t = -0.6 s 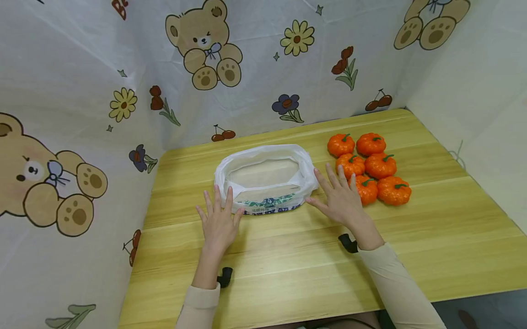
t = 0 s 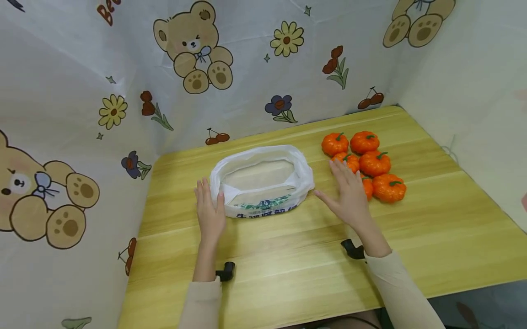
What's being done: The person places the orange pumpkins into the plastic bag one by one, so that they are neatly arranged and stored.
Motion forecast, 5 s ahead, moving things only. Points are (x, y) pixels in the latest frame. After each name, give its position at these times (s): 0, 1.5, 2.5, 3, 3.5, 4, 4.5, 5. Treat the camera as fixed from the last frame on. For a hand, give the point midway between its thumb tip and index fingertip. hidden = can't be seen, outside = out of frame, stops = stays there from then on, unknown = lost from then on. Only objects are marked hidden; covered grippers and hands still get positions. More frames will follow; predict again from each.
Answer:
orange pumpkin: (390, 188) (389, 189) (391, 188) (396, 182) (393, 171) (366, 159) (321, 152) (274, 158)
right hand: (328, 177) (400, 184) (397, 186) (405, 183) (402, 172) (373, 159) (328, 152) (280, 158)

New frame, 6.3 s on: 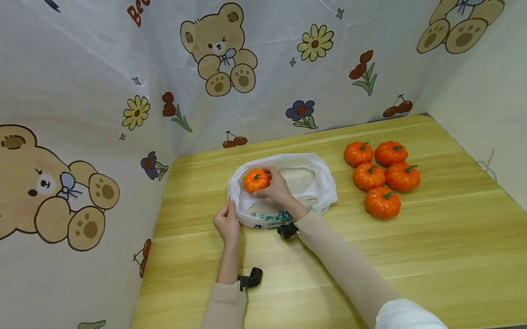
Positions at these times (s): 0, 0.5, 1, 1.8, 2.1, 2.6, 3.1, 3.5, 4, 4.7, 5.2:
right hand: (261, 181) (257, 182) (255, 182) (274, 179) (313, 178) (397, 176) (419, 188) (413, 194) (403, 197) (396, 200) (394, 202)

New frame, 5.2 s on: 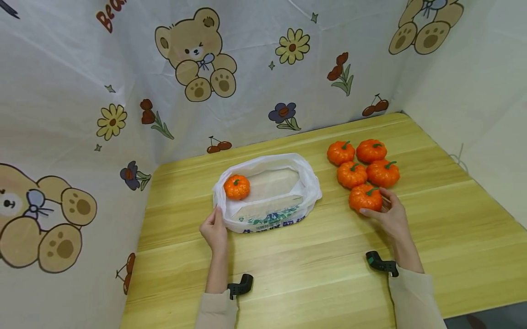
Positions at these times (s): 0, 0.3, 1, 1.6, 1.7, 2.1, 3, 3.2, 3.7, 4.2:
orange pumpkin: (366, 199) (364, 199) (370, 197) (362, 167) (356, 165) (330, 156) (272, 166) (268, 171) (261, 178) (260, 179)
right hand: (376, 198) (375, 199) (383, 196) (374, 168) (367, 164) (342, 155) (280, 164) (275, 170) (268, 176) (266, 178)

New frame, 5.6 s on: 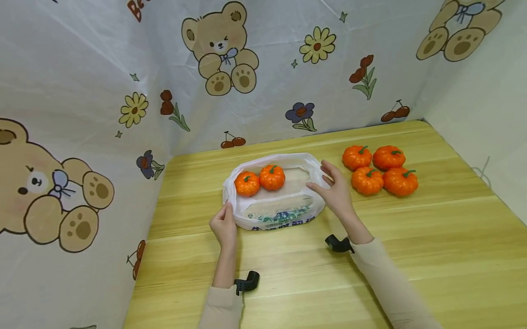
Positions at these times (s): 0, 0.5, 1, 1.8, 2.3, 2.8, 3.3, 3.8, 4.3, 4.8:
orange pumpkin: (400, 182) (400, 182) (400, 182) (400, 182) (401, 181) (402, 181) (411, 171) (385, 152) (334, 151) (304, 160)
right hand: (320, 171) (394, 164) (435, 171) (415, 179) (411, 180) (412, 181) (422, 173) (396, 153) (344, 152) (313, 160)

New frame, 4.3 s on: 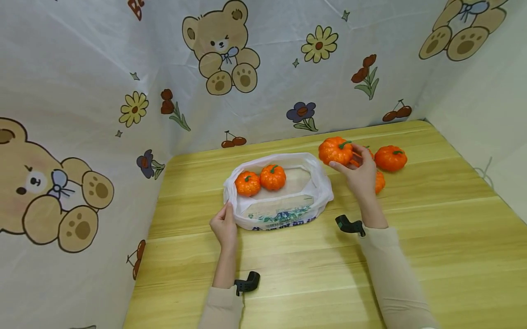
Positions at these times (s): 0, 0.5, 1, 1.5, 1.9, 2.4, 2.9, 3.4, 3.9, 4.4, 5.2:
orange pumpkin: (336, 152) (306, 160) (300, 169) stops
orange pumpkin: (380, 182) (380, 182) (380, 182) (380, 182) (380, 182) (380, 182) (380, 182) (380, 182) (380, 182) (367, 180) (368, 165)
right hand: (346, 152) (314, 160) (307, 168) (306, 170) (306, 171) (308, 170) (344, 161) (392, 165) (384, 175) (380, 178) (380, 166)

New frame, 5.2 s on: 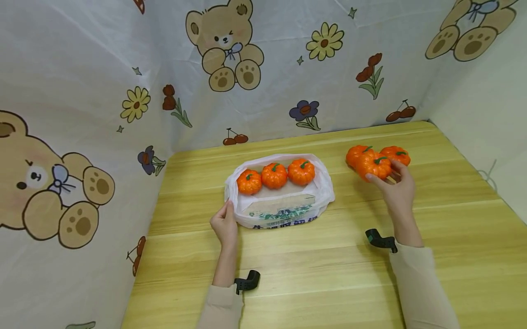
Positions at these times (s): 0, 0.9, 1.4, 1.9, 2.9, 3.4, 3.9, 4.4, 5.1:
orange pumpkin: (373, 166) (285, 175) (259, 194) (251, 204) stops
right hand: (383, 166) (294, 174) (266, 194) (256, 204) (268, 198) (345, 160) (413, 141) (410, 150) (406, 157)

